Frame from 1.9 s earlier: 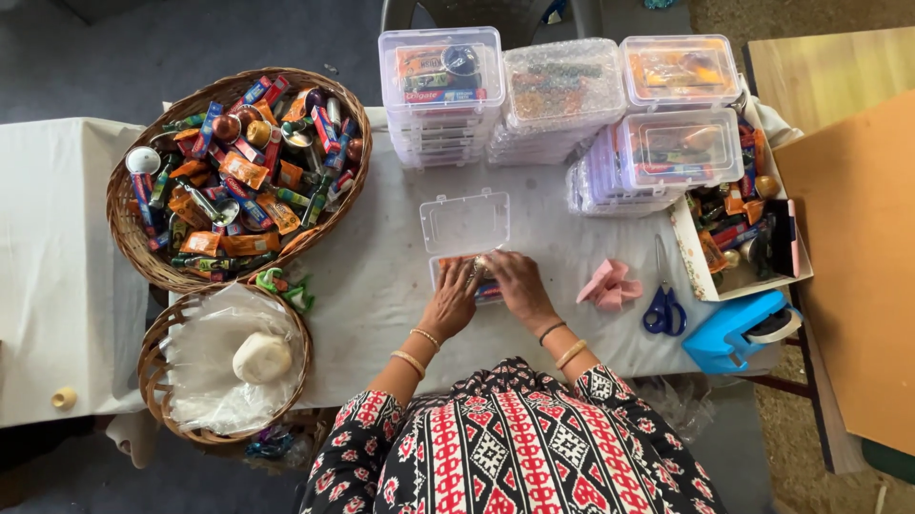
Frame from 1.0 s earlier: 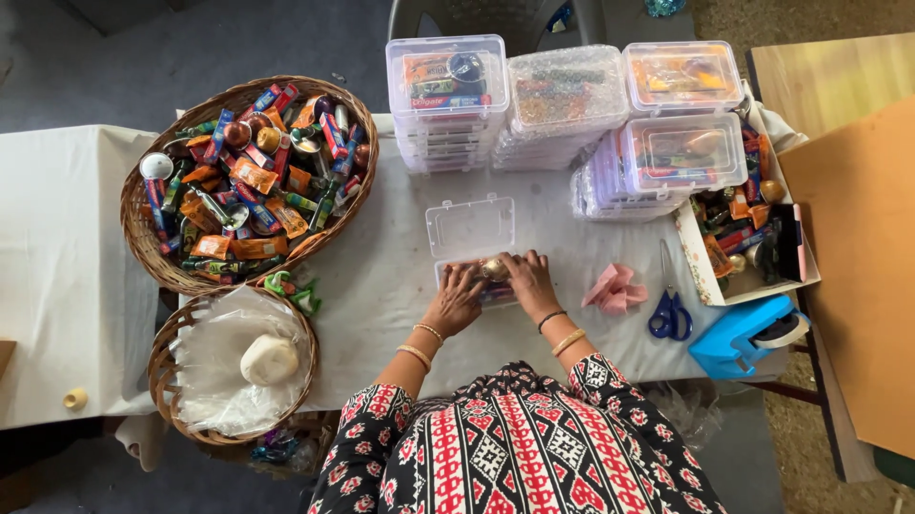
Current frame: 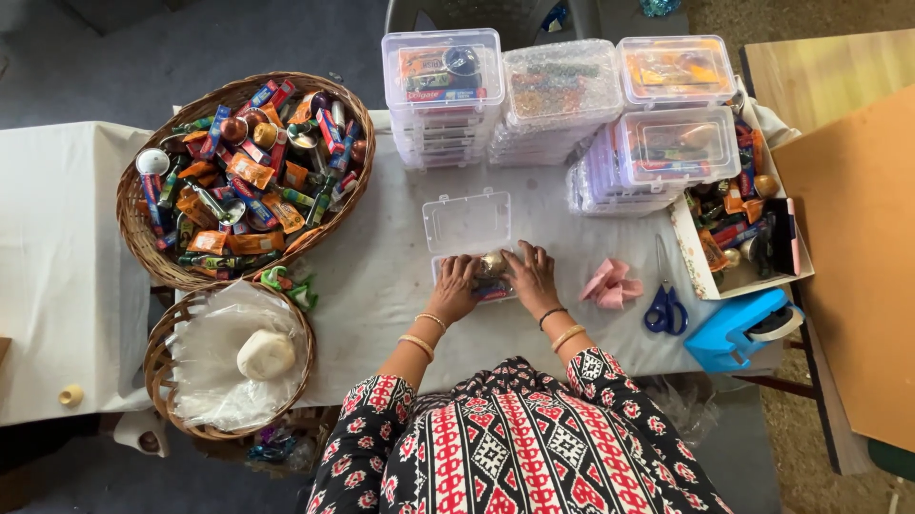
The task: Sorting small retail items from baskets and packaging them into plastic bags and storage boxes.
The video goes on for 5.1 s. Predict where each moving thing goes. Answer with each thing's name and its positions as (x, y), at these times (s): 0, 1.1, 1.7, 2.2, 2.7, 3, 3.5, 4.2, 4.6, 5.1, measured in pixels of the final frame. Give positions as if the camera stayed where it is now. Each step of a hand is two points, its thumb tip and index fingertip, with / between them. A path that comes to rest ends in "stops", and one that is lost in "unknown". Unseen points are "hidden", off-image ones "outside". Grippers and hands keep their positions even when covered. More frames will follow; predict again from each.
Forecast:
clear plastic box with hinged lid: (476, 278) (483, 273) (479, 277) (501, 295) (531, 314) (550, 307) (613, 248) (673, 140) stops
left hand: (483, 294)/(478, 258) (455, 280)/(454, 254) (459, 302)/(456, 280) (471, 311)/(461, 288) (499, 330)/(490, 309) (517, 325)/(508, 305) (567, 266)/(558, 238) (646, 156)/(621, 132) (647, 158)/(622, 138) (532, 278)/(523, 262)
right hand: (504, 277)/(503, 251) (524, 281)/(530, 264) (512, 295)/(521, 276) (523, 328)/(541, 297) (559, 345)/(576, 317) (580, 335)/(598, 313) (604, 329)/(610, 313) (591, 347)/(599, 325) stops

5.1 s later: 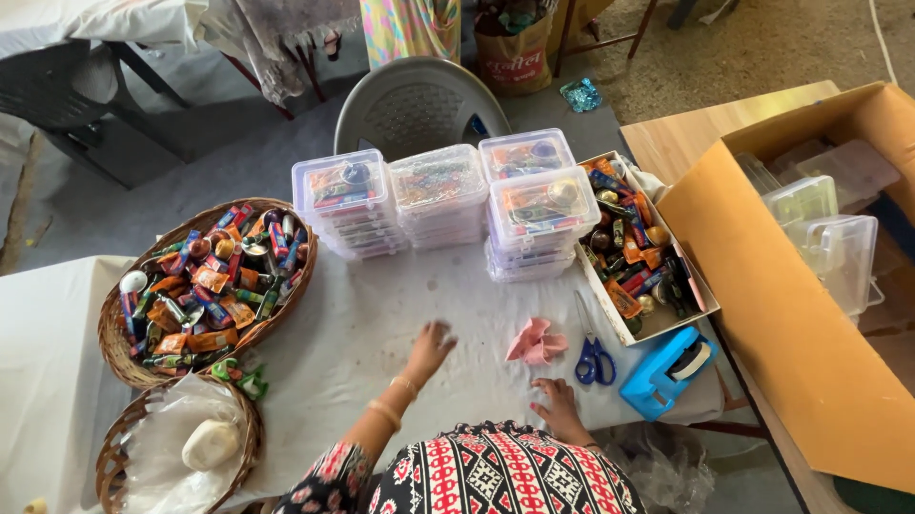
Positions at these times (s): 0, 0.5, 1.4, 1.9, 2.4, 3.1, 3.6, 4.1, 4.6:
pink cloth: (536, 343) (527, 347) (507, 396) (510, 402) (510, 401) (406, 377) (483, 401) (502, 405) (502, 400)
orange sachet: (210, 280) (210, 280) (210, 280) (210, 280) (215, 294) (403, 381) (393, 352) (375, 337) (375, 337)
left hand: (457, 340)/(448, 326) (405, 449)/(409, 412) (333, 369)/(332, 358) (225, 300)/(205, 272) (215, 310)/(214, 296) (410, 387)/(411, 379) (382, 343)/(382, 343) (292, 273)/(286, 259) (281, 260)/(274, 248)
right hand: (532, 407)/(533, 384) (525, 364)/(537, 342) (496, 405)/(505, 403) (494, 405)/(509, 405) (494, 403)/(510, 407) (390, 402)/(396, 379) (468, 415)/(475, 402) (491, 428)/(500, 389) (492, 428)/(499, 388)

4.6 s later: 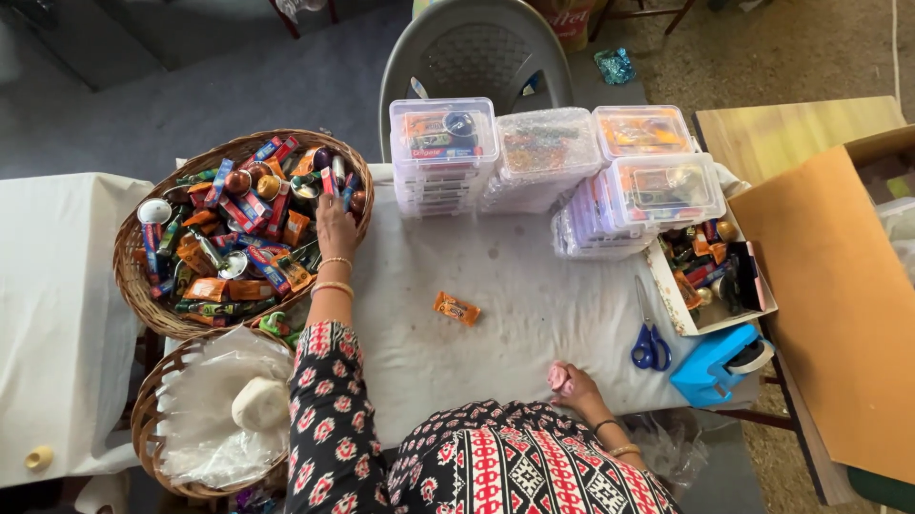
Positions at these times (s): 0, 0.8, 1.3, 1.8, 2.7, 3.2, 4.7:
pink cloth: (559, 377) (499, 381) (558, 372) (576, 365) (580, 372) (580, 363) (551, 363)
small blue and red toothpaste box: (327, 183) (418, 268) (473, 320) (459, 286) stops
white tube with black cap: (339, 168) (339, 168) (339, 168) (339, 168) (338, 177) (407, 277) (439, 306)
left hand: (349, 215)/(343, 201) (493, 388)/(495, 380) (448, 315)/(445, 308) (418, 272)/(421, 261) (348, 193)/(345, 189) (392, 283)/(391, 273) (425, 292)/(423, 305)
right hand: (551, 403)/(558, 365) (487, 402)/(485, 382) (559, 383)/(554, 374) (568, 382)/(578, 356) (571, 390)/(582, 363) (572, 377)/(581, 363) (532, 372)/(544, 360)

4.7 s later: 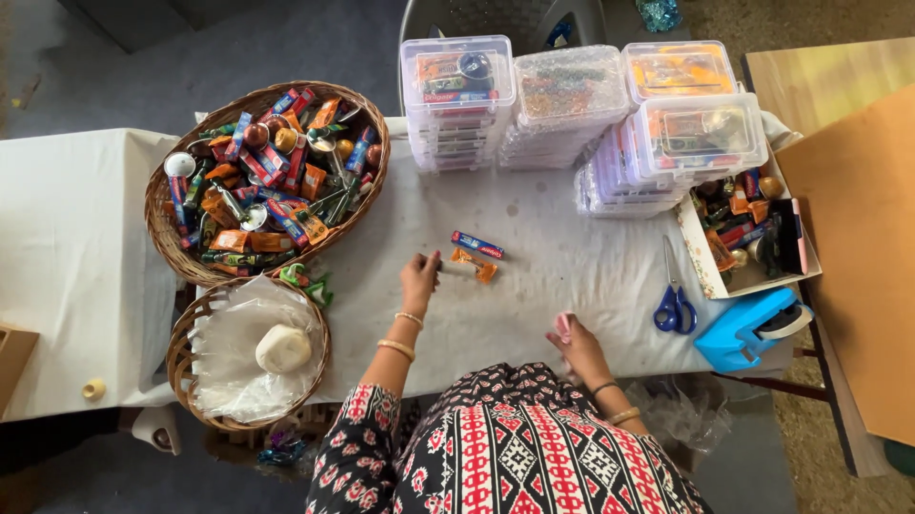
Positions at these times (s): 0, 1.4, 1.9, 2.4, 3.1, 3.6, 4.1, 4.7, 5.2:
pink cloth: (565, 327) (573, 327) (572, 329) (573, 327) (573, 327) (571, 323) (568, 330) (548, 362) (557, 360)
small round copper-coloured container: (373, 154) (373, 154) (373, 154) (373, 154) (370, 159) (398, 258) (488, 299) (538, 327) (534, 341)
left hand: (439, 253)/(437, 267) (434, 264)/(416, 258) (425, 289)/(404, 259) (386, 222)/(385, 218) (384, 174)/(375, 167) (386, 245)/(403, 246) (499, 310)/(488, 273) (559, 351)/(554, 306) (553, 367)/(555, 328)
right hand: (545, 335)/(558, 324) (556, 348)/(575, 324) (555, 348)/(575, 324) (556, 345)/(576, 322) (557, 349)/(576, 323) (558, 345)/(576, 323) (570, 306)/(561, 302) (553, 306)/(531, 313) (546, 329)/(543, 357)

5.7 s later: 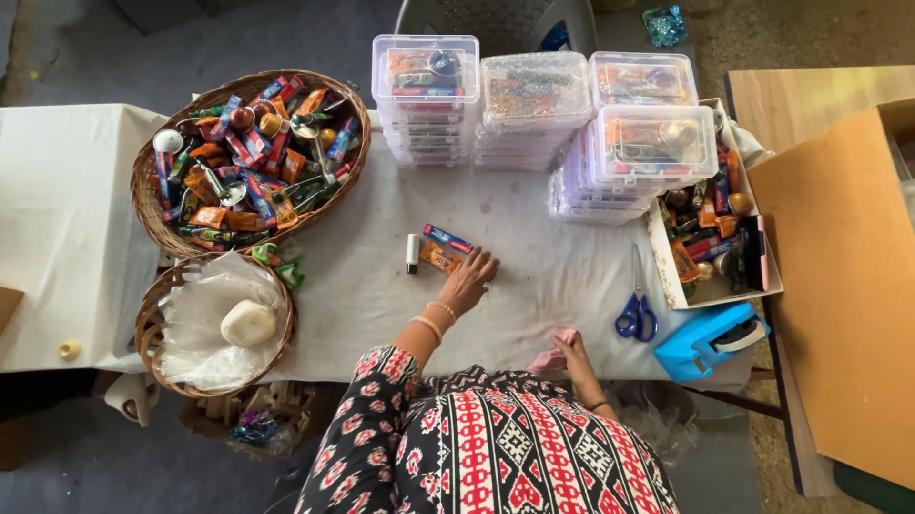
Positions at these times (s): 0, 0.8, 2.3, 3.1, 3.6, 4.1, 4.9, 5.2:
pink cloth: (553, 356) (608, 287) stops
small clear plastic bag: hidden hidden (203, 347) (281, 322) (463, 297) (491, 265) (474, 294) (470, 304)
left hand: (486, 293)/(497, 261) (362, 351)/(363, 344) (189, 344)/(189, 345) (237, 316)/(224, 313) (432, 273)/(429, 269) (457, 271)/(456, 274) (435, 285)/(432, 282) (442, 300)/(437, 287)
right hand: (557, 337)/(557, 331) (602, 287)/(620, 262) (230, 352)/(191, 317) (311, 300)/(300, 289) (495, 264)/(493, 269) (494, 321)/(497, 285) (509, 292)/(503, 293) (499, 304)/(497, 304)

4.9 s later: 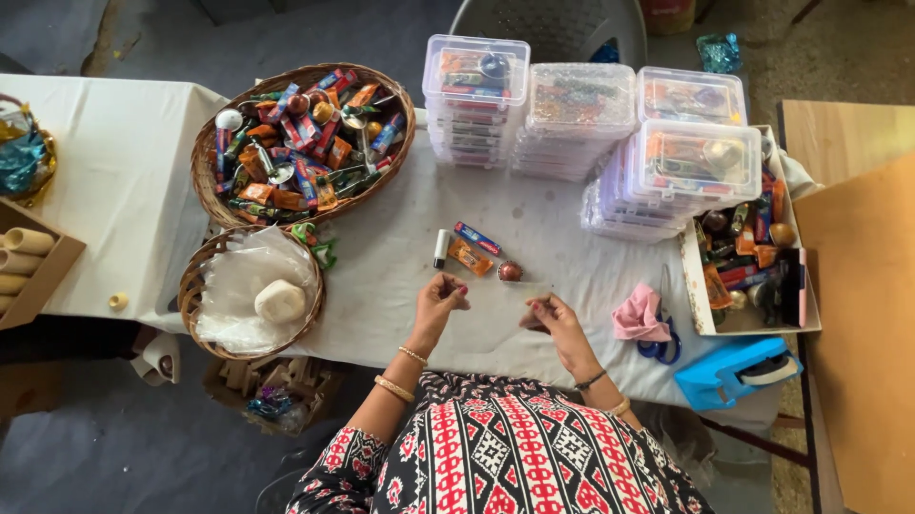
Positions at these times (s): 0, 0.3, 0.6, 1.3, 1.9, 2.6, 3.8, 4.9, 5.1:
small blue and red toothpaste box: (478, 238) (478, 238) (478, 238) (478, 238) (478, 238) (482, 235) (516, 312) (496, 313) (475, 317)
small clear plastic bag: (502, 303) (496, 312) (491, 313) (465, 313) (456, 312) (439, 310) (456, 307) (451, 294) (455, 309)
left hand: (464, 289)/(461, 286) (469, 305)/(465, 292) (464, 305)/(462, 305) (445, 303)/(446, 303) (438, 295)/(442, 298) (425, 289)/(429, 294) (468, 312)/(464, 311) (477, 317)/(477, 310) (435, 307)/(430, 291)
right hand: (537, 304)/(531, 305) (525, 316)/(523, 315) (519, 324)/(517, 331) (619, 313)/(644, 296) (554, 301)/(559, 281) (492, 246)/(487, 229) (520, 328)/(521, 308) (486, 321)/(488, 304) (491, 326)/(498, 308)

